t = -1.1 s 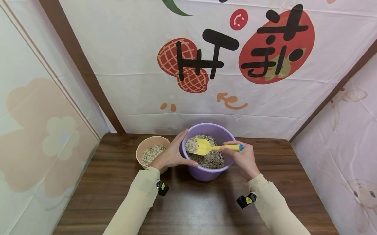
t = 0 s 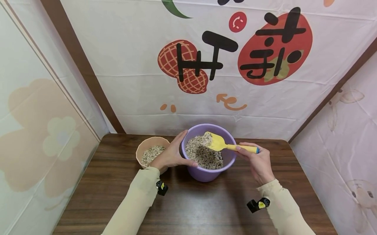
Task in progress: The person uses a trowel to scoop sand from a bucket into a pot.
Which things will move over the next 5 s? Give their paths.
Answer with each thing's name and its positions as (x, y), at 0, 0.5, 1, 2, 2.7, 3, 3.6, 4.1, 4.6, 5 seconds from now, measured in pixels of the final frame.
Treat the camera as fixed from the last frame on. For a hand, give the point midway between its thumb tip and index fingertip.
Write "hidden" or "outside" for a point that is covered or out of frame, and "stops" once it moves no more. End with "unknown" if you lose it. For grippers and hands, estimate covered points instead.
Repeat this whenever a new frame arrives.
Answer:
yellow trowel with blue-tipped handle: (226, 146) (226, 145) (225, 145) (189, 139) (183, 140) (183, 138) (184, 138) (191, 136) (210, 138) (226, 143)
left hand: (184, 146) (163, 142) (142, 150) (141, 152) unknown
right hand: (230, 145) (230, 144) (229, 144) (191, 136) (180, 138) (178, 136) (179, 137) (190, 135) (213, 137) (228, 144)

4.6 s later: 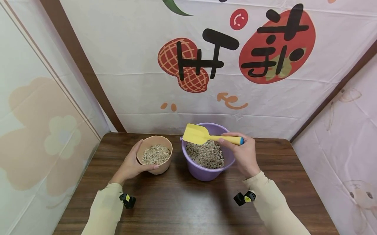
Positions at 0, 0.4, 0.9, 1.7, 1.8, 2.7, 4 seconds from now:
yellow trowel with blue-tipped handle: (210, 137) (226, 143) (228, 146) (227, 147) (227, 147) (226, 148) (215, 150)
right hand: (213, 136) (229, 143) (231, 146) (230, 147) (230, 147) (227, 147) (212, 148)

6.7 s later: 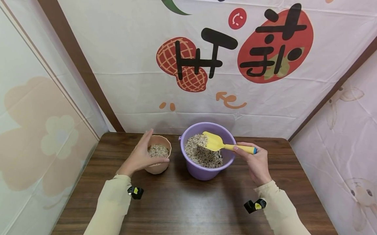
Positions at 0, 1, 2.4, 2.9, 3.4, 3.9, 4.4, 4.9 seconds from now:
yellow trowel with blue-tipped handle: (225, 146) (217, 140) (179, 146) (180, 144) (188, 142) (212, 138) (226, 143) (228, 144)
left hand: (153, 143) (141, 151) (141, 151) unknown
right hand: (228, 145) (221, 140) (174, 145) (176, 144) (186, 142) (214, 138) (227, 142) (229, 143)

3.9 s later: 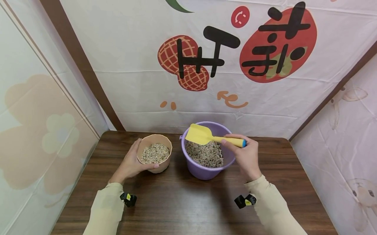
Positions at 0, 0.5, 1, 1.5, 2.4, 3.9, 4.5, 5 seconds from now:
yellow trowel with blue-tipped handle: (213, 138) (227, 142) (229, 144) (247, 142) (272, 152) (257, 163) (254, 162) (253, 163)
right hand: (216, 138) (228, 142) (231, 143) (251, 143) (274, 154) (256, 165) stops

